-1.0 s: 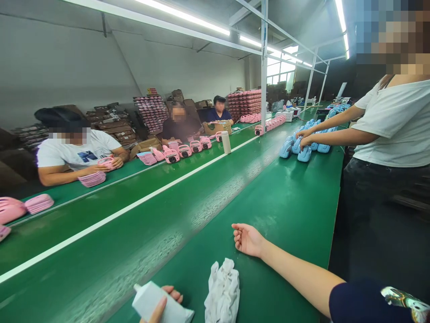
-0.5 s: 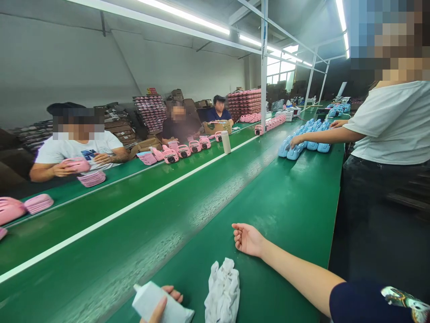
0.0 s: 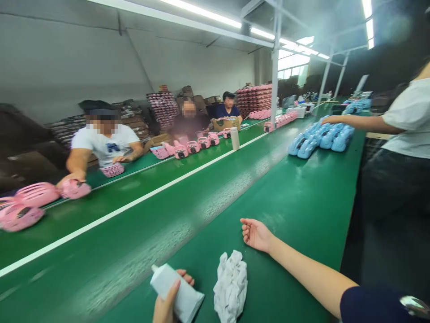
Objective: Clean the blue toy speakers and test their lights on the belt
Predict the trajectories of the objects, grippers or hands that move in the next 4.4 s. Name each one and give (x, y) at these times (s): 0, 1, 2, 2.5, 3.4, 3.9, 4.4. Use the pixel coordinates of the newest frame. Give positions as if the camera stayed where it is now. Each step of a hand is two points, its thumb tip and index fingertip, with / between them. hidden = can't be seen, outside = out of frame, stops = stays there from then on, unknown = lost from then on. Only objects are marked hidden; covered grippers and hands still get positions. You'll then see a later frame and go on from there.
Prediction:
white squeeze tube: hidden (173, 304) (173, 314) (177, 322) outside outside outside

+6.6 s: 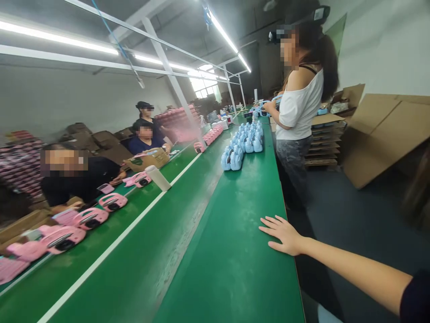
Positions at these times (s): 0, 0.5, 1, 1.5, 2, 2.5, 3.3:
right hand: (268, 246)/(258, 229) (275, 233)/(268, 236) (280, 230)/(277, 235) (278, 231)/(271, 232) (278, 233)/(269, 231) (280, 238)/(271, 226) (279, 201)/(274, 197)

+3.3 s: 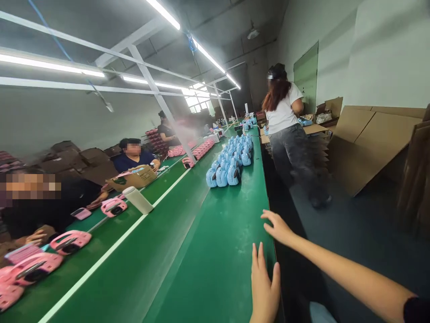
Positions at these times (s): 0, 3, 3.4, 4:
tiny black memory card: hidden (252, 157) (238, 161) (231, 170)
right hand: (266, 223)/(260, 218) (255, 155)/(255, 156) (237, 161)/(240, 163) (229, 169)/(233, 172)

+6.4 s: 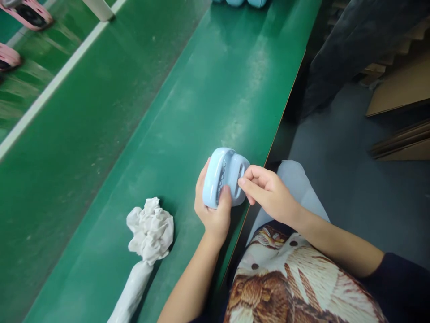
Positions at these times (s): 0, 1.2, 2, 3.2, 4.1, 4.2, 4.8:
blue toy speaker with handle: (225, 179) (222, 176) (224, 176) (241, 163) (245, 159) stops
left hand: (225, 185)/(212, 168) (202, 184)/(208, 168) (207, 185)/(209, 168) (180, 178)/(207, 159) (190, 176)/(209, 157) stops
right hand: (237, 180)/(248, 191) (225, 187)/(234, 154) (228, 184)/(237, 152) (237, 186)/(228, 169) (245, 169)/(233, 164) stops

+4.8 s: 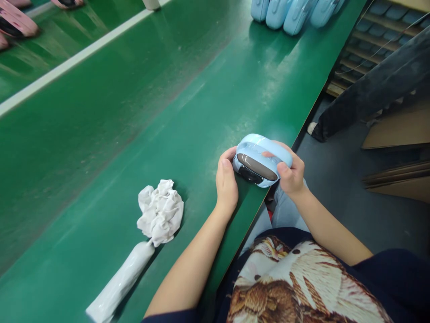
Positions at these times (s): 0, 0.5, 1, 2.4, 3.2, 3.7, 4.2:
blue toy speaker with handle: (261, 161) (260, 161) (261, 164) (259, 166) (256, 171) (245, 189) (243, 191)
left hand: (224, 160)/(238, 150) (224, 160)/(237, 150) (224, 161)/(238, 152) (230, 161)/(236, 151) (236, 162)/(237, 151) (236, 165)/(245, 162) (235, 165)/(243, 163)
right hand: (279, 164)/(264, 156) (278, 165)/(264, 157) (275, 173)/(266, 154) (271, 183)/(281, 145) (263, 197)/(273, 157) (255, 186)/(252, 154) (248, 188)/(242, 157)

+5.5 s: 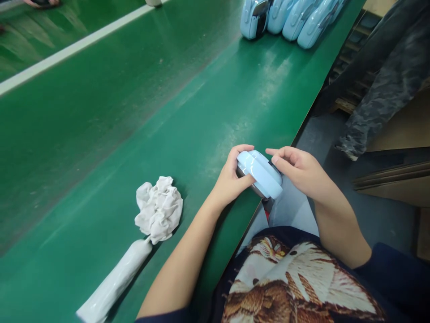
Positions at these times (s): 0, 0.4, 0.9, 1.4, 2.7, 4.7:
tiny black memory card: hidden (269, 135) (266, 135) (266, 135) (266, 135) outside
right hand: (273, 158)/(273, 166) (274, 132)/(271, 136) (269, 137)/(268, 139) (268, 137)/(267, 140) (268, 137)/(267, 140) outside

